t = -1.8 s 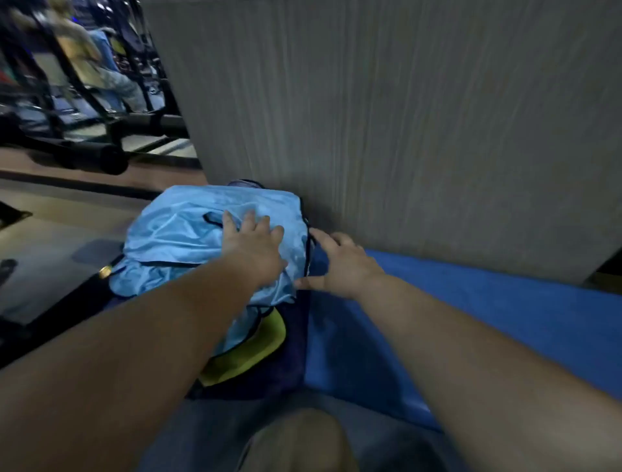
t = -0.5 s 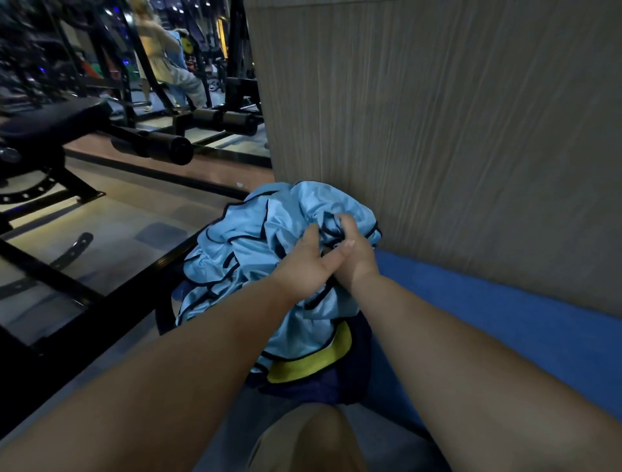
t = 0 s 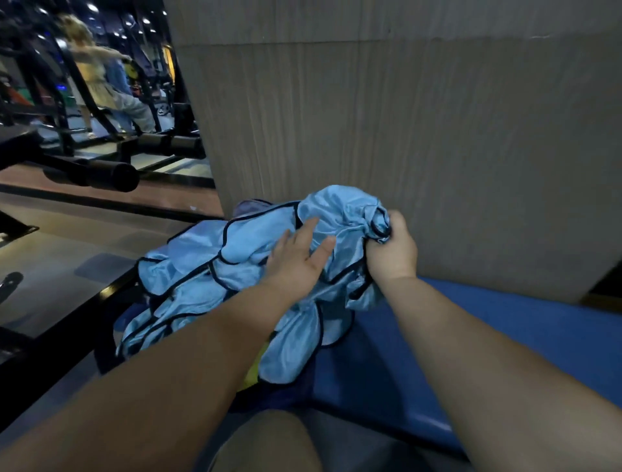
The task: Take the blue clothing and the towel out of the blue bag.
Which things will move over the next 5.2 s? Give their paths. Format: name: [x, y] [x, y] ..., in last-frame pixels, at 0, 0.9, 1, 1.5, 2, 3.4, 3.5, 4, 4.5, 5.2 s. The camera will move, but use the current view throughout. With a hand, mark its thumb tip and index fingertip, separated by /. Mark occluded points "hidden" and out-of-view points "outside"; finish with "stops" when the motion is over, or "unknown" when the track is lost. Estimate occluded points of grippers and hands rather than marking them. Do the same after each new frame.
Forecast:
white tumbler with red lid: hidden [274, 235] [274, 235] [274, 235] [274, 235] [366, 259] [395, 260] [560, 274] outside outside
light blue vest with black trim: [330, 253] [531, 332] stops
light blue vest with black trim: [190, 282] [190, 282] [190, 282] [190, 282] [205, 280] [248, 276] [260, 272] [419, 313] [457, 322] [498, 324]
left hand: [333, 235]/[317, 215] [465, 298]/[443, 279] [450, 299]/[430, 280] [283, 268]/[262, 242] [269, 273]/[249, 241] [343, 253]/[336, 259] [371, 255]/[364, 262] [517, 273]/[511, 273] [576, 319]/[563, 302] outside/[601, 330]
right hand: [375, 237]/[372, 219] [491, 311]/[513, 292] [465, 331]/[486, 314] [289, 280]/[296, 253] [264, 233]/[276, 223] [360, 262]/[355, 274] [387, 267]/[382, 278] [524, 292]/[533, 292] outside outside

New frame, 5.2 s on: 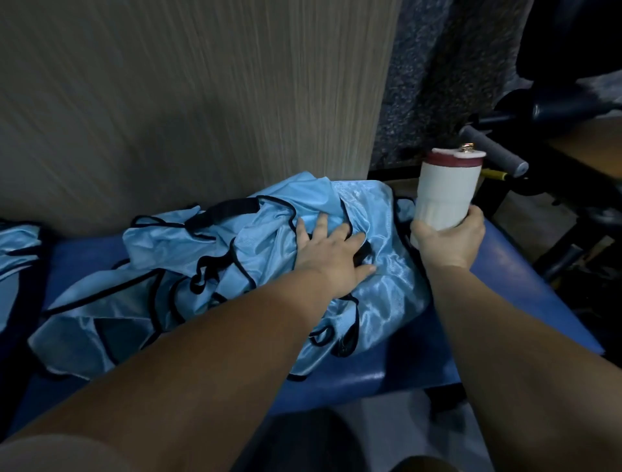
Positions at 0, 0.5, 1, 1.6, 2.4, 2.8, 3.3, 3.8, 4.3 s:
white tumbler with red lid: [447, 193] [451, 199] [452, 205] hidden hidden hidden [444, 216] stops
light blue vest with black trim: [17, 258] [17, 258] [17, 258] [17, 258] outside [135, 235] [265, 244] [212, 243] [212, 243]
left hand: [377, 260]/[363, 228] [370, 264]/[359, 229] [272, 251]/[261, 220] outside outside outside outside outside outside
right hand: [414, 222]/[453, 209] [413, 229]/[469, 216] [418, 221]/[445, 236] outside outside [26, 211]/[57, 199] [265, 197]/[279, 185] [135, 202]/[192, 176] outside

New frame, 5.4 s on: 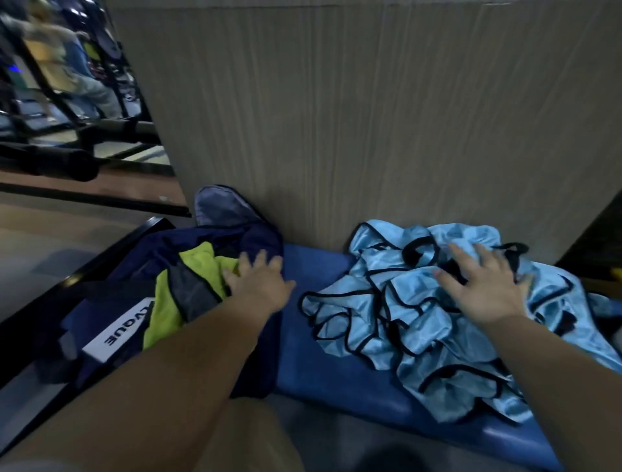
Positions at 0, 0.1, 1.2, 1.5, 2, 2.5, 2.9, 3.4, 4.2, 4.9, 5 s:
yellow and gray towel: [190, 290] [198, 312] [385, 279] [363, 290] [408, 249] [578, 296] outside stops
left hand: [296, 276]/[278, 253] [252, 279]/[223, 256] [360, 257]/[345, 233] [372, 264]/[340, 255] [387, 219]/[377, 214] [594, 268]/[549, 250] [540, 247]/[521, 222] [569, 284]/[488, 255] [617, 306]/[541, 266] outside/[570, 259] outside/[592, 269]
right hand: [437, 269]/[449, 245] [426, 258]/[444, 236] [462, 259]/[483, 239] [504, 276]/[551, 274] [489, 288]/[533, 279] outside outside outside outside outside outside

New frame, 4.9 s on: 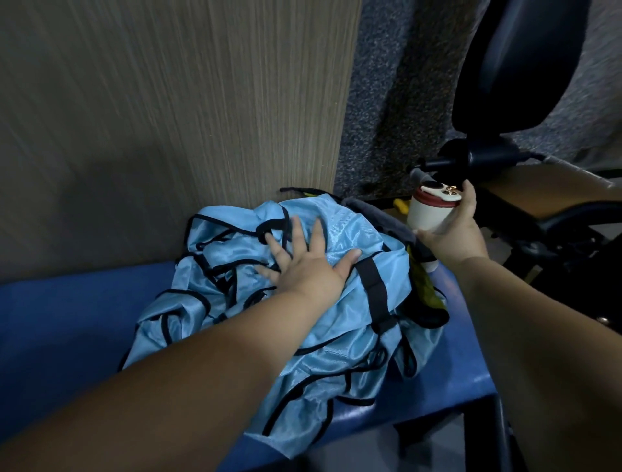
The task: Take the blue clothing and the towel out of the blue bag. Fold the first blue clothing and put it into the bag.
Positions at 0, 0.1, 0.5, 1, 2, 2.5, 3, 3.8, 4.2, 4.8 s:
light blue vest with black trim: [326, 292] [326, 292] [326, 292] [326, 292] [295, 292] [284, 294] [284, 294] [284, 294] [284, 294] [302, 305]
left hand: [359, 247]/[317, 215] [371, 250]/[335, 219] [383, 260]/[350, 233] [328, 284]/[306, 244] [254, 315]/[233, 299] [86, 367]/[74, 327] outside outside [152, 365]/[144, 326] [226, 301]/[223, 268]
right hand: [417, 230]/[471, 181] [415, 230]/[463, 183] [416, 230]/[469, 183] [397, 221]/[428, 183] [295, 282]/[308, 268] [162, 298]/[184, 256] [13, 393]/[40, 336] [142, 320]/[153, 282] [238, 303]/[279, 268] [267, 311]/[273, 294]

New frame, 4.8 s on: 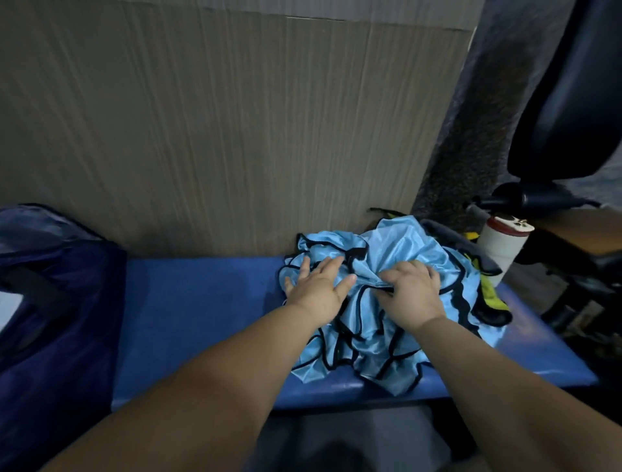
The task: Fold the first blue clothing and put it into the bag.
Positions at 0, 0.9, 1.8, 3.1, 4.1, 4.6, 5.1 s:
light blue vest with black trim: [398, 287] [379, 282] [360, 301] [350, 296] [362, 301] [355, 327] [350, 320]
left hand: [353, 273]/[342, 255] [366, 207]/[366, 209] [339, 151]/[331, 138] [313, 99]/[308, 104] [267, 123]/[279, 103] [261, 121]/[288, 108] [279, 144]/[274, 145]
right hand: [374, 287]/[375, 278] [350, 242]/[364, 217] [329, 124]/[360, 159] [297, 157]/[310, 86] [338, 190]/[345, 182] [300, 199]/[299, 195] [310, 157]/[302, 129]

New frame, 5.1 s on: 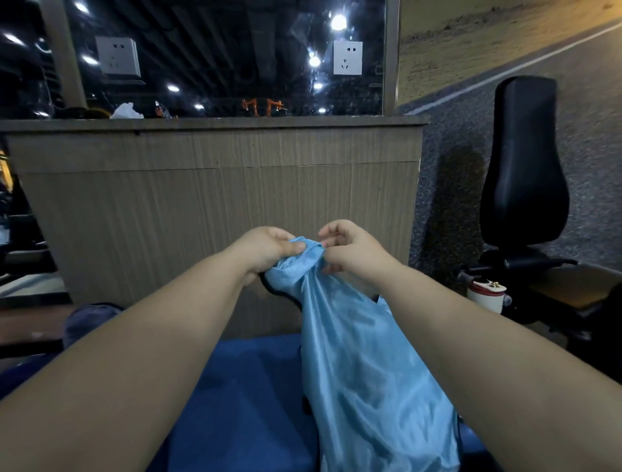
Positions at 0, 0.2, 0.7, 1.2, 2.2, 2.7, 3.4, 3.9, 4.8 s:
light blue vest with black trim: [364, 365] [357, 362] [378, 348] [361, 328] [292, 320] [300, 346] [315, 352] [326, 361] [311, 347]
left hand: [305, 248]/[301, 249] [305, 239]/[304, 240] [326, 267]/[340, 257] [310, 248]/[312, 260] [240, 237]/[229, 236] [253, 223]/[248, 223] [294, 217]/[293, 218] [334, 261]/[325, 233] [256, 210]/[255, 213]
right hand: [325, 255]/[318, 239] [308, 266]/[310, 251] [347, 221]/[347, 231] [420, 167]/[384, 214] [402, 212]/[386, 209] [393, 233]/[366, 222] [294, 266]/[304, 258] [316, 233]/[328, 242] [354, 259]/[358, 233]

